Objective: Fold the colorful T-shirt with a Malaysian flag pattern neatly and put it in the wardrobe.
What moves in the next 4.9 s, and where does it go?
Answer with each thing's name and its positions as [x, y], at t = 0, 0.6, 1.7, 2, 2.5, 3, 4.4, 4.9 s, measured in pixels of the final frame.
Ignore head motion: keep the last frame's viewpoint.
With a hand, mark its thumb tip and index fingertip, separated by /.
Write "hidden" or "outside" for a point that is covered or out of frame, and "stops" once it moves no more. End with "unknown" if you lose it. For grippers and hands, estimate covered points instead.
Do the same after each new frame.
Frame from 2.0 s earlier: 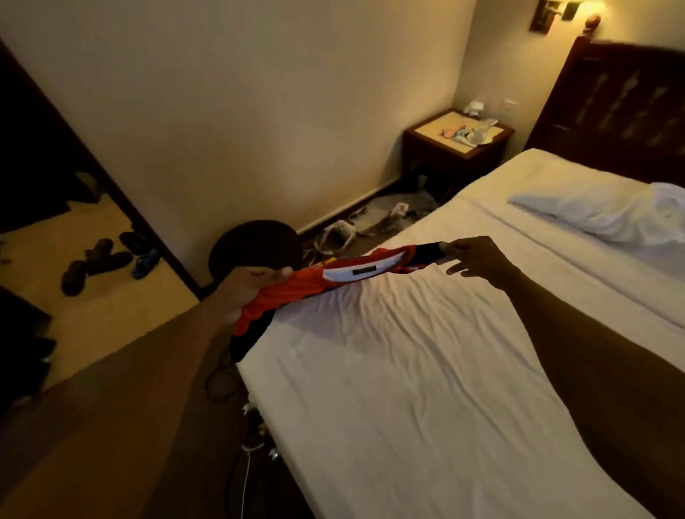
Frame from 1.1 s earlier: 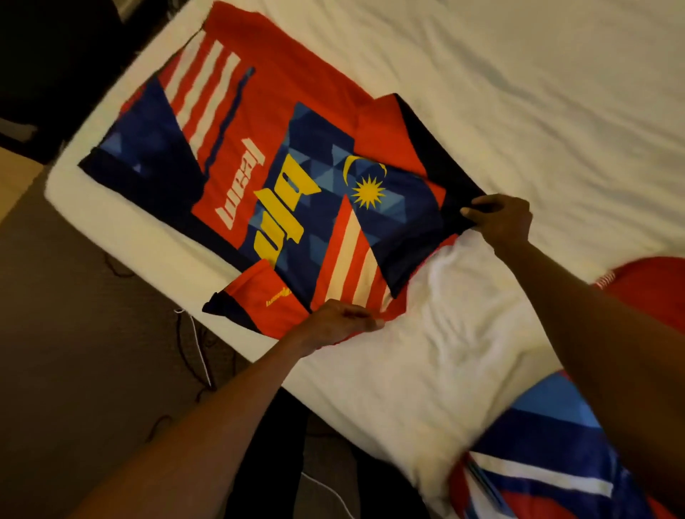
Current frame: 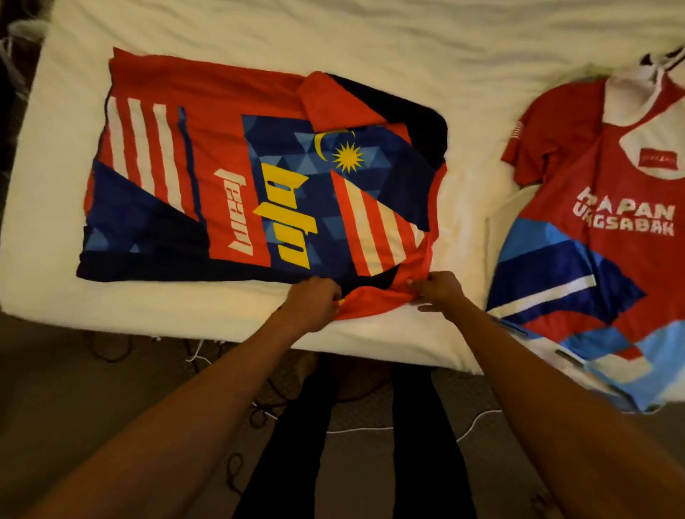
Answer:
red and navy Malaysian flag T-shirt: [273, 187] [268, 188] [262, 190] [262, 190] [267, 195] [283, 170] [295, 156] [307, 182]
left hand: [335, 301]/[337, 301] [306, 295]/[306, 299] [287, 311]/[277, 320] [225, 218]/[229, 221] [290, 94]/[284, 92] [351, 15]/[344, 16] [360, 24]/outside [397, 76]/[397, 51]
right hand: [406, 281]/[416, 287] [409, 314]/[421, 311] [397, 286]/[422, 255] [343, 197]/[352, 184] [352, 114]/[372, 81] [395, 39]/[398, 49] [434, 11]/[447, 27] [419, 90]/[428, 99]

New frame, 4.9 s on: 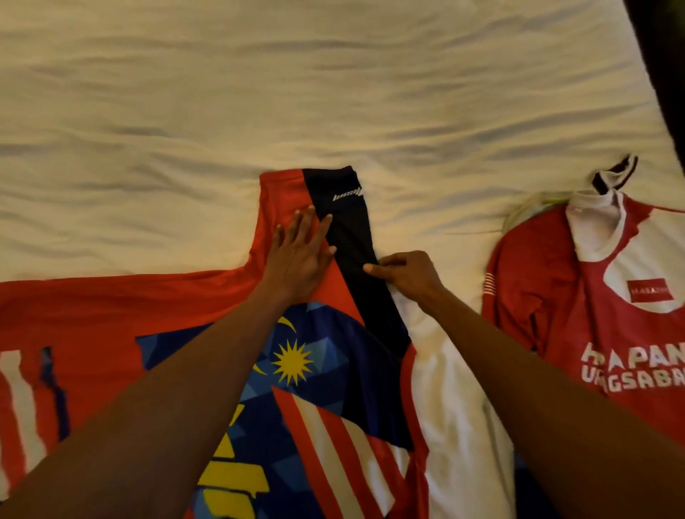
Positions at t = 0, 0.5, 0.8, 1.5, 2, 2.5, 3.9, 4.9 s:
red and navy Malaysian flag T-shirt: [241, 433] [185, 433] [176, 429] [148, 424] [201, 402] [201, 402] [201, 402] [215, 401]
left hand: [333, 248]/[327, 216] [184, 271]/[188, 244] outside outside outside [208, 440]/[195, 400] outside/[113, 504] outside
right hand: [364, 269]/[376, 268] [283, 272]/[284, 250] [93, 299]/[107, 271] [27, 284]/[38, 264] [133, 391]/[146, 369] [272, 443]/[292, 399] outside/[403, 507] outside

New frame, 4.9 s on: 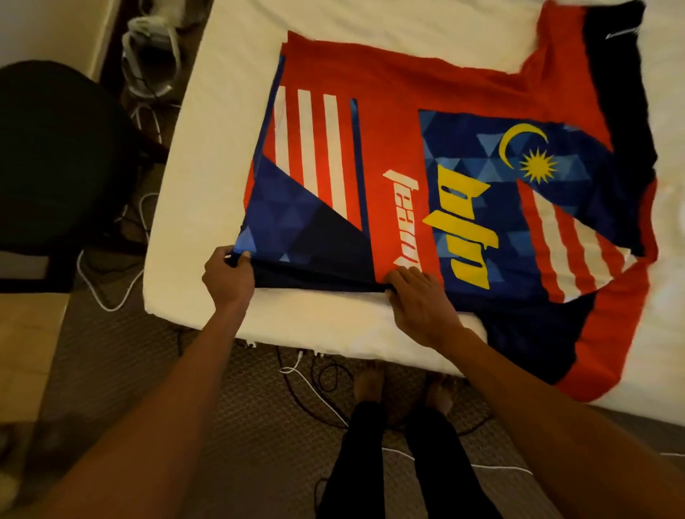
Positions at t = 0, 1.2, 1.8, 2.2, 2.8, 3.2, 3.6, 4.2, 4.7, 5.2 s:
red and navy Malaysian flag T-shirt: [439, 193] [434, 190] [441, 199] [451, 199] [450, 151] [442, 158] [443, 155] [469, 149] [481, 152] [480, 149]
left hand: [245, 254]/[239, 250] [340, 281]/[333, 293] [328, 274]/[339, 277] [303, 259]/[299, 253] [290, 128]/[278, 148] [302, 161]/[286, 147] [317, 199]/[298, 160] [517, 234]/[506, 195] [498, 227]/[475, 195] [407, 180]/[396, 158]
right hand: [389, 294]/[388, 288] [584, 391]/[560, 409] [571, 400]/[541, 384] outside/[660, 392] outside [529, 202]/[540, 198] [515, 239]/[524, 236] [660, 255]/[653, 268] [672, 265]/[679, 258] [485, 207]/[478, 190]

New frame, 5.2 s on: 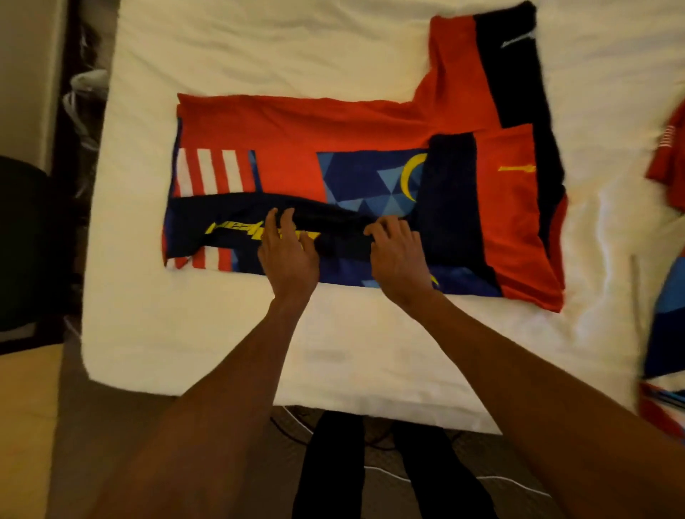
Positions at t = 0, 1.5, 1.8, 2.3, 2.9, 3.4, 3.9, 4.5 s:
red and navy Malaysian flag T-shirt: [369, 193] [339, 194] [351, 195] [351, 195] [359, 185] [370, 192] [361, 198] [353, 199]
left hand: [300, 234]/[288, 212] [187, 203]/[173, 183] [231, 231]/[217, 200] [441, 183]/[445, 158] [522, 163]/[532, 161] [417, 227]/[429, 221] [368, 287]/[392, 277] [436, 248]/[435, 216]
right hand: [382, 251]/[372, 234] [268, 251]/[281, 223] [279, 258]/[286, 222] [497, 222]/[514, 201] [531, 281]/[549, 280] [562, 296]/[562, 293] [566, 308]/[558, 295] [454, 274]/[456, 248]

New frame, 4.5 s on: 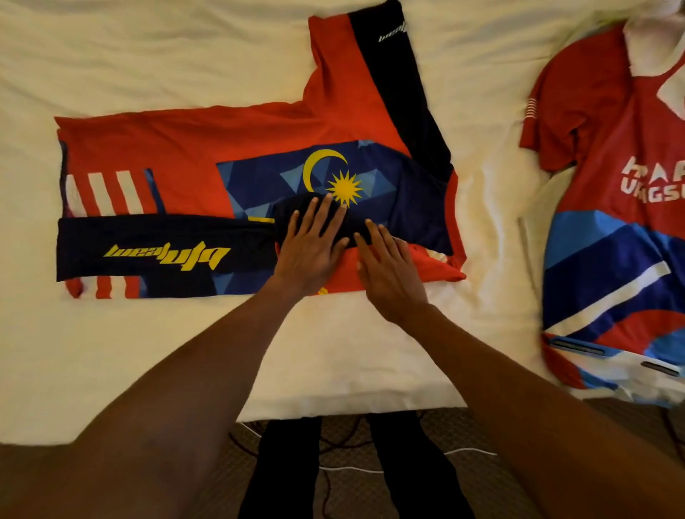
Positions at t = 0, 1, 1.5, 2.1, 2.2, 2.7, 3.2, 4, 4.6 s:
red and navy Malaysian flag T-shirt: [262, 201] [262, 201] [276, 207] [257, 189] [249, 196] [246, 219] [252, 219] [257, 217] [244, 228]
left hand: [344, 239]/[340, 209] [270, 57]/[265, 54] [326, 39]/[312, 31] [334, 98]/[329, 89] [341, 145]/[335, 136] [339, 265]/[339, 263] [218, 181]/[221, 178] [80, 119]/[82, 129] [49, 219]/[49, 227]
right hand: [364, 262]/[364, 237] [360, 71]/[368, 45] [357, 55]/[372, 0] [377, 77]/[395, 86] [385, 117]/[395, 117] [399, 266]/[395, 254] [304, 208]/[312, 189] [186, 160]/[192, 153] [189, 228]/[186, 217]

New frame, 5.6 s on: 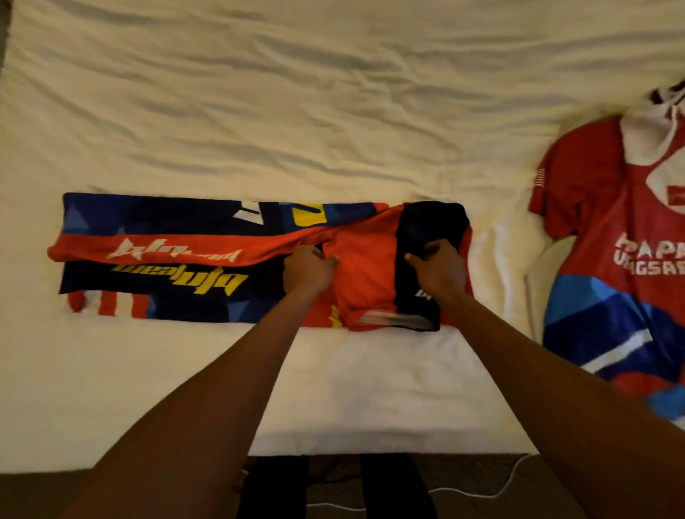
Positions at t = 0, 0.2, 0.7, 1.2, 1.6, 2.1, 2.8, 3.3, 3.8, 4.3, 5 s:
red and navy Malaysian flag T-shirt: [268, 262] [272, 262] [282, 262] [278, 258] [277, 257] [290, 258] [274, 256] [270, 258] [270, 258] [278, 256] [277, 259]
left hand: [338, 253]/[327, 263] [334, 247]/[327, 258] [322, 223]/[318, 208] [285, 194]/[296, 194] [303, 192]/[298, 193] [153, 209]/[136, 195] [126, 184]/[127, 189] [154, 235]/[135, 202] [394, 322]/[391, 300] [399, 345]/[397, 331] [314, 222]/[320, 225]
right hand: [408, 252]/[425, 249] [417, 265]/[426, 265] [448, 228]/[469, 236] [469, 203]/[473, 209] [453, 193]/[470, 183] [236, 230]/[231, 212] [217, 239]/[227, 204] [276, 246]/[286, 213] [440, 288]/[460, 289] [446, 286]/[451, 291] [447, 249]/[434, 229]

